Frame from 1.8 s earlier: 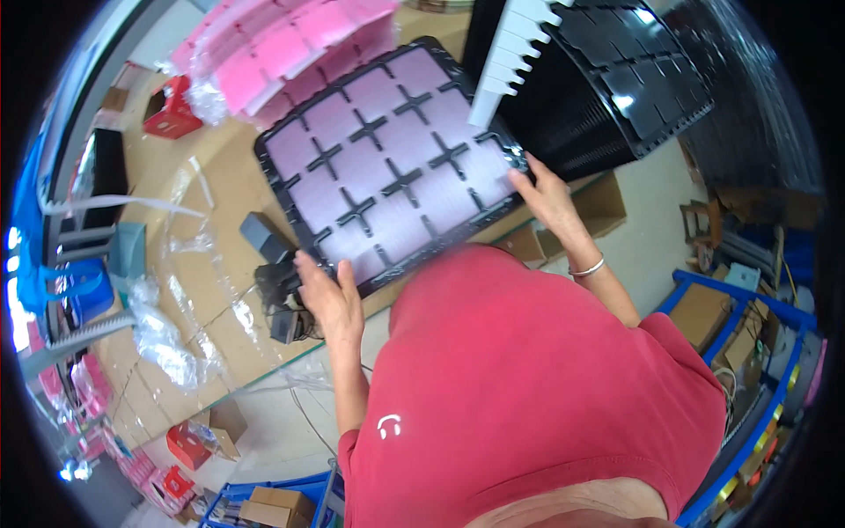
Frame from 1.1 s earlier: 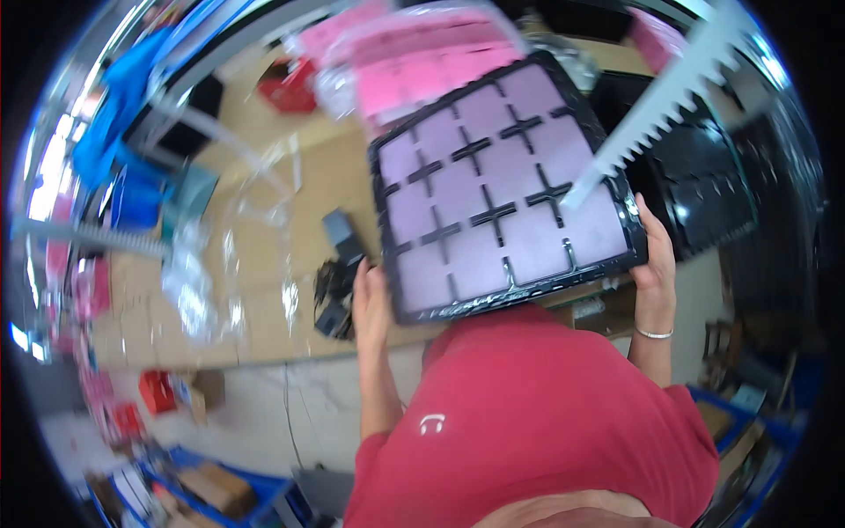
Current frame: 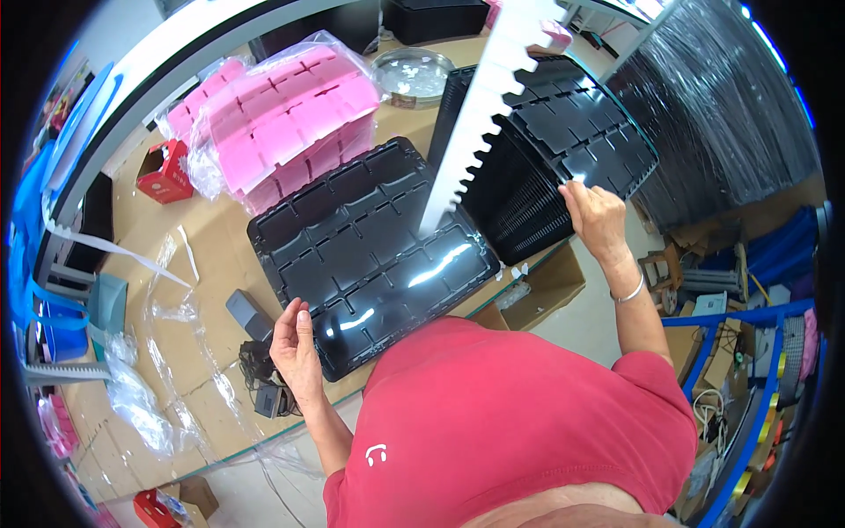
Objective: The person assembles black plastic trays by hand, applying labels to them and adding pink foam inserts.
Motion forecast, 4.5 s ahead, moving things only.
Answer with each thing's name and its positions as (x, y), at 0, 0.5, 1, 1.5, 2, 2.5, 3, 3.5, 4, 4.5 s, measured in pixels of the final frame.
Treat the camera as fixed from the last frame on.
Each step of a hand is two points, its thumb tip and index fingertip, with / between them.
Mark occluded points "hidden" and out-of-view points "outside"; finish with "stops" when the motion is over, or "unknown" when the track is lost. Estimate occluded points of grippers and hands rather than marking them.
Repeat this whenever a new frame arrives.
long white label strip: (482, 106) (482, 106) (482, 106) (482, 106) (520, 128) (547, 114) (580, 140) (592, 149) (611, 166) (611, 152)
small white adhesive label: hidden hidden hidden hidden hidden (487, 199) (397, 159) stops
left hand: (301, 311)/(295, 297) (316, 309)/(309, 297) (323, 263)/(316, 251) (460, 226)/(449, 177) (482, 209)/(479, 203) (454, 217)/(447, 211) (464, 226)/(458, 219) (475, 231)/(470, 222) (494, 237)/(491, 229) (508, 246)/(505, 239)
right hand: (560, 189)/(570, 189) (555, 196)/(559, 184) (401, 204)/(398, 182) (456, 293)/(452, 296) (493, 200)/(498, 186) (485, 205)/(491, 202) (398, 152)/(397, 148) stops

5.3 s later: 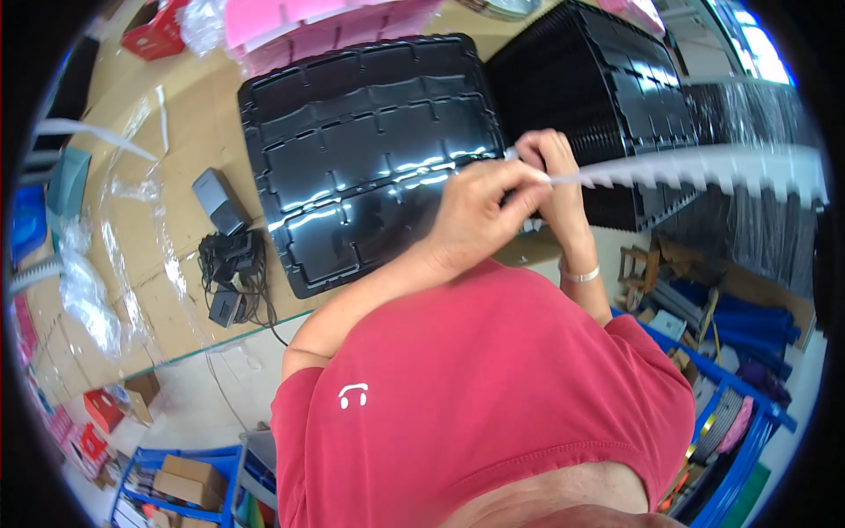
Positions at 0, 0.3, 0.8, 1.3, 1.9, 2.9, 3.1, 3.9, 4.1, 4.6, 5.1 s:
long white label strip: (693, 165) (674, 134) (683, 187) (523, 126) (540, 114) (639, 143) (639, 101) (640, 152) (648, 174) (588, 132) (654, 131)
small white adhesive label: hidden hidden (572, 216) (498, 205) (482, 201) (331, 102) hidden hidden hidden hidden hidden
left hand: (542, 193)/(540, 182) (543, 181)/(533, 172) (549, 197)/(543, 189) (479, 151)/(471, 141) (491, 160)/(484, 152) (483, 188)/(477, 176) (487, 166)/(483, 156) (546, 225)/(557, 182) (548, 225)/(558, 180) (529, 188)/(530, 149) (525, 247)/(540, 214)
right hand: (525, 151)/(526, 147) (563, 225)/(573, 202) (564, 221)/(577, 228) (508, 197)/(513, 196) (488, 191)/(491, 190) (340, 84)/(339, 86) (486, 144)/(481, 137) (561, 219)/(571, 185) (567, 241)/(585, 206) (605, 269)/(602, 202) (386, 132)/(369, 85)

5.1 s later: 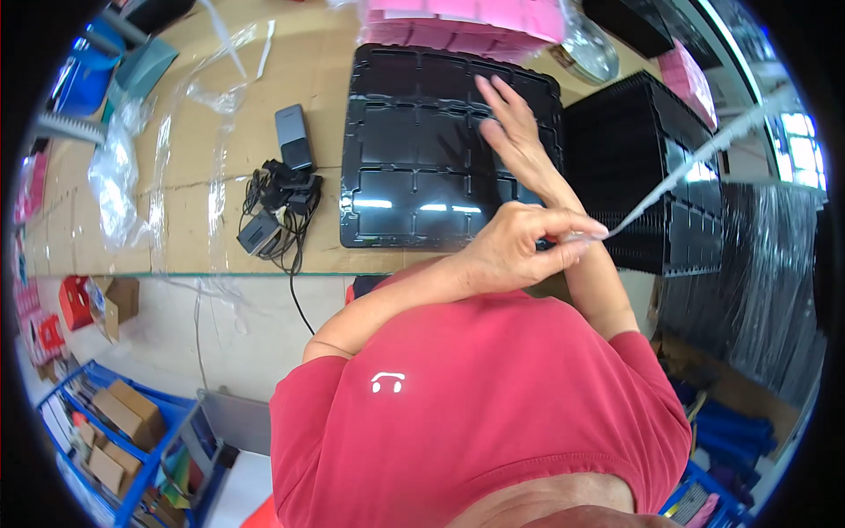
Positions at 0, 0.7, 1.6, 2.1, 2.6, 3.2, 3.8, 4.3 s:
long white label strip: (693, 161) (716, 199) (714, 187) (720, 190) (714, 187) (664, 177) (693, 210) (690, 219)
left hand: (577, 245)/(596, 220) (562, 214)/(575, 196) (557, 207)/(568, 193) (554, 200)/(567, 189) (556, 194)/(565, 182) (579, 220)/(577, 213) (611, 240)/(606, 231) (614, 258)/(612, 251)
right hand: (480, 126)/(477, 86) (392, 100)/(390, 66) (395, 113)/(388, 68) (400, 120)/(388, 69) (436, 121)/(427, 96) (622, 218)/(628, 197) (623, 241)/(637, 251) (612, 296)/(623, 302)

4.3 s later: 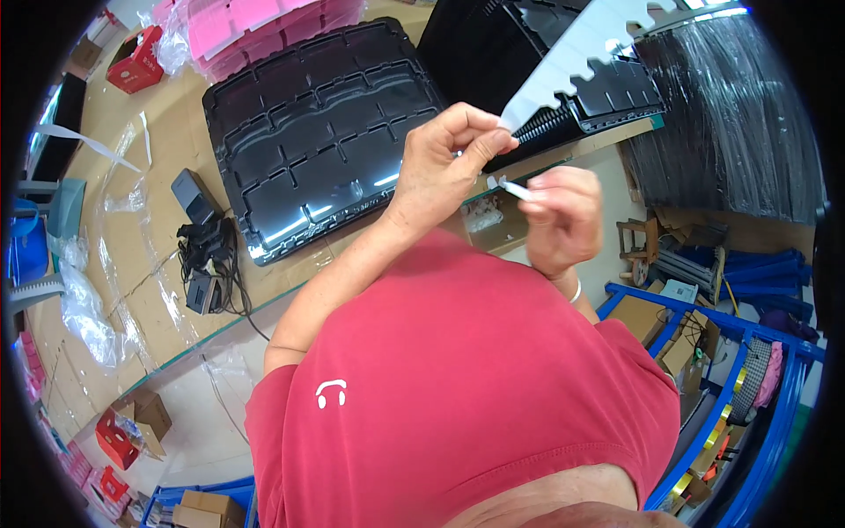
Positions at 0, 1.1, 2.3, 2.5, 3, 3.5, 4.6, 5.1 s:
long white label strip: (574, 53) (689, 130) (678, 111) (670, 108) (616, 59) (638, 51) (665, 42) (649, 23)
small white adhesive label: (519, 191) (434, 152) (477, 149) hidden hidden hidden hidden hidden
small white adhesive label: hidden hidden hidden hidden hidden (541, 83) (287, 205) (304, 219)
left hand: (509, 138)/(507, 134) (556, 203)/(555, 196) (548, 184)/(545, 178) (548, 181)/(549, 175) (521, 146)/(514, 144) (520, 173)/(518, 163) (469, 169)/(462, 162) (463, 153)/(455, 148)
right hand: (526, 179)/(541, 180) (432, 147)/(432, 137) (488, 156)/(492, 141) (546, 182)/(539, 167) (559, 122)/(570, 113) (527, 98)/(525, 99) (286, 201)/(285, 194) (301, 210)/(301, 202)

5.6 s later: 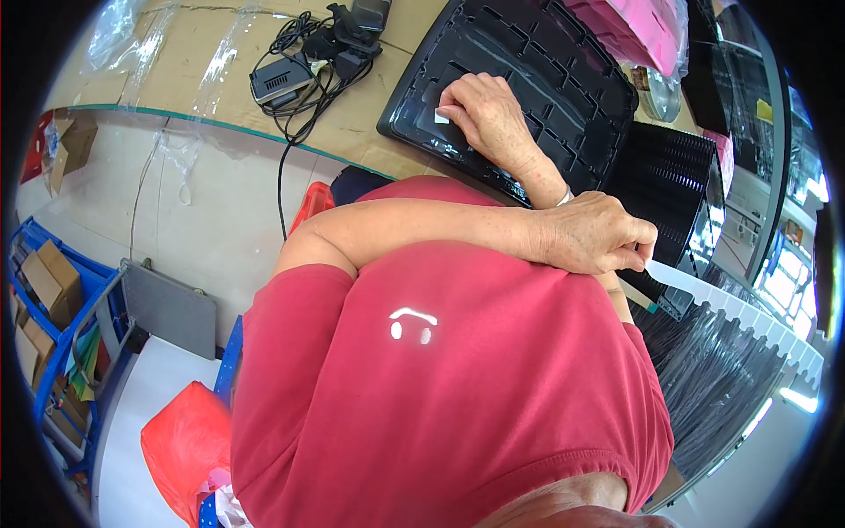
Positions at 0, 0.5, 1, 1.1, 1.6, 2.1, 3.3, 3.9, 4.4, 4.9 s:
long white label strip: (739, 310) (736, 311) (739, 313) (737, 318) (723, 281) (720, 214) stops
pink foam insert: hidden hidden hidden hidden hidden hidden outside outside (596, 74) (557, 95)
left hand: (638, 265)/(633, 257) (636, 268)/(631, 259) (634, 275)/(631, 269) (631, 282)/(628, 276) (638, 264)/(637, 254) (592, 90)/(618, 71) outside outside (501, 60)/(510, 50) (462, 118)/(468, 114)
right hand: (442, 106)/(451, 104) (436, 113)/(446, 101) (442, 100)/(447, 98) (444, 106)/(447, 105) (575, 243)/(586, 236) (578, 169)/(580, 156) (592, 30)/(650, 27) (620, 20)/(665, 21) (611, 155)/(623, 144) (574, 182)/(580, 171)

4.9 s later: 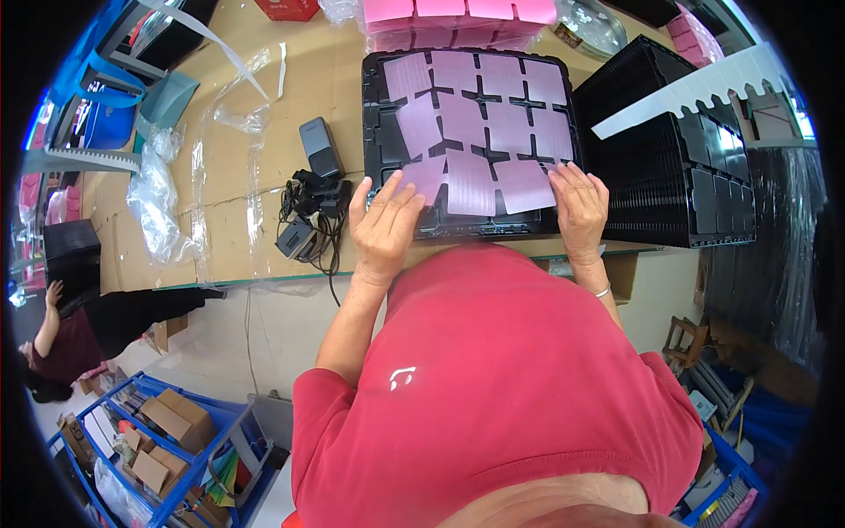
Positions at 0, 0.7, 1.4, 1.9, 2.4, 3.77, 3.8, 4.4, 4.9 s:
pink foam insert: (478, 129) (465, 128) (469, 134) (478, 134) (475, 137) (477, 135) (477, 135) (467, 145) (464, 145)
left hand: (416, 203)/(415, 199) (400, 195)/(404, 183) (393, 200)/(406, 180) (446, 225)/(458, 184) unknown
right hand: (557, 184)/(552, 171) (556, 180)/(550, 168) (548, 191)/(544, 176) (542, 236)/(555, 188) (542, 233)/(568, 196) (508, 126)/(537, 92) (506, 119)/(535, 88) (509, 102)/(537, 74) (507, 90)/(540, 67)

